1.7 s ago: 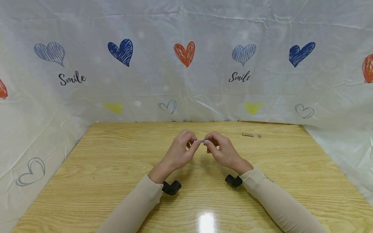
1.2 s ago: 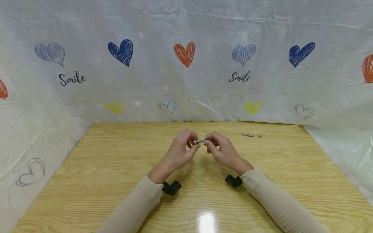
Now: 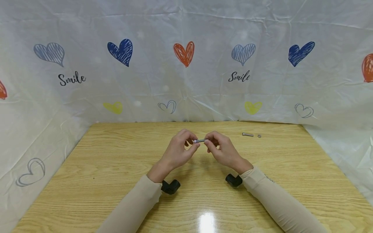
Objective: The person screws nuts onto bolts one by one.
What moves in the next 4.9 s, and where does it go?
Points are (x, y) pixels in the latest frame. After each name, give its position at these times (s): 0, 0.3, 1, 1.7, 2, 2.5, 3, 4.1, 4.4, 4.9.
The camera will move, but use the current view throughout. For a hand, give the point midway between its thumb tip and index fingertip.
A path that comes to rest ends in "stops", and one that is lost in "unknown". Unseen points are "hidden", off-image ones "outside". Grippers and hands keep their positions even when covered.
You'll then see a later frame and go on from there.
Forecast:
silver bolt with nut fitted: (200, 141) (201, 141) (201, 141) (198, 141) (197, 140) (196, 137) (194, 136) (194, 142) stops
left hand: (187, 142) (187, 142) (187, 142) (184, 143) (183, 141) (182, 139) (180, 138) (179, 143) stops
right hand: (193, 141) (193, 141) (193, 141) (191, 142) (190, 140) (189, 137) (187, 137) (187, 142) stops

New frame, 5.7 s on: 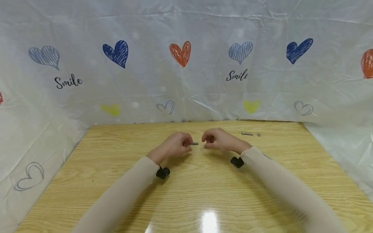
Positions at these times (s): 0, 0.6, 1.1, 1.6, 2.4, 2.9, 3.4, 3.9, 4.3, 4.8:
left hand: (181, 145) (190, 147) (198, 147) (207, 148) (219, 146) (222, 144) (225, 142) (228, 140) (228, 138) (228, 133)
right hand: (192, 143) (202, 147) (212, 150) (222, 149) (235, 147) (241, 144) (243, 141) (244, 137) (246, 135) (248, 133)

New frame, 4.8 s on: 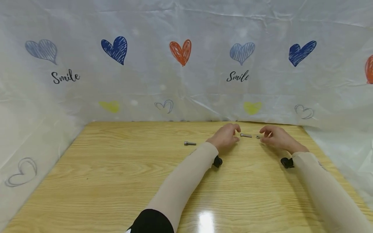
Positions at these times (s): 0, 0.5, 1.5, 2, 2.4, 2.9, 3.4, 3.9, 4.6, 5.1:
silver bolt: (246, 135) (246, 135) (247, 138) (248, 140) (247, 140) (244, 141) (244, 141) (242, 141) (235, 143) (231, 145)
small silver nut: (258, 137) (258, 137) (259, 139) (259, 140) (260, 140) (258, 142) (255, 143) (253, 143) (251, 144) (247, 142)
left hand: (227, 135) (228, 134) (230, 137) (231, 137) (230, 138) (228, 139) (227, 140) (225, 140) (219, 142) (215, 144)
right hand: (247, 135) (246, 135) (245, 138) (245, 139) (248, 140) (245, 141) (243, 142) (241, 142) (239, 143) (233, 141)

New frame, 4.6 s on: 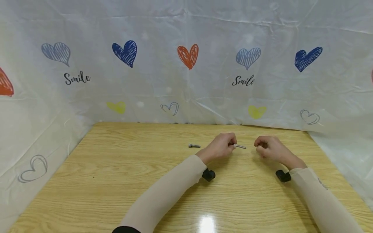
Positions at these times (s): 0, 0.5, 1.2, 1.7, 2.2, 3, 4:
silver bolt: (240, 146) (236, 148) (228, 147) (221, 147) (215, 148) (208, 148) (201, 146)
small silver nut: (256, 147) (252, 145) (242, 144) (236, 144) (228, 143) (215, 146) (207, 146)
left hand: (223, 145) (220, 147) (212, 146) (205, 147) (200, 148) (192, 147) (186, 146)
right hand: (243, 146) (238, 144) (228, 143) (221, 143) (214, 142) (202, 145) (196, 146)

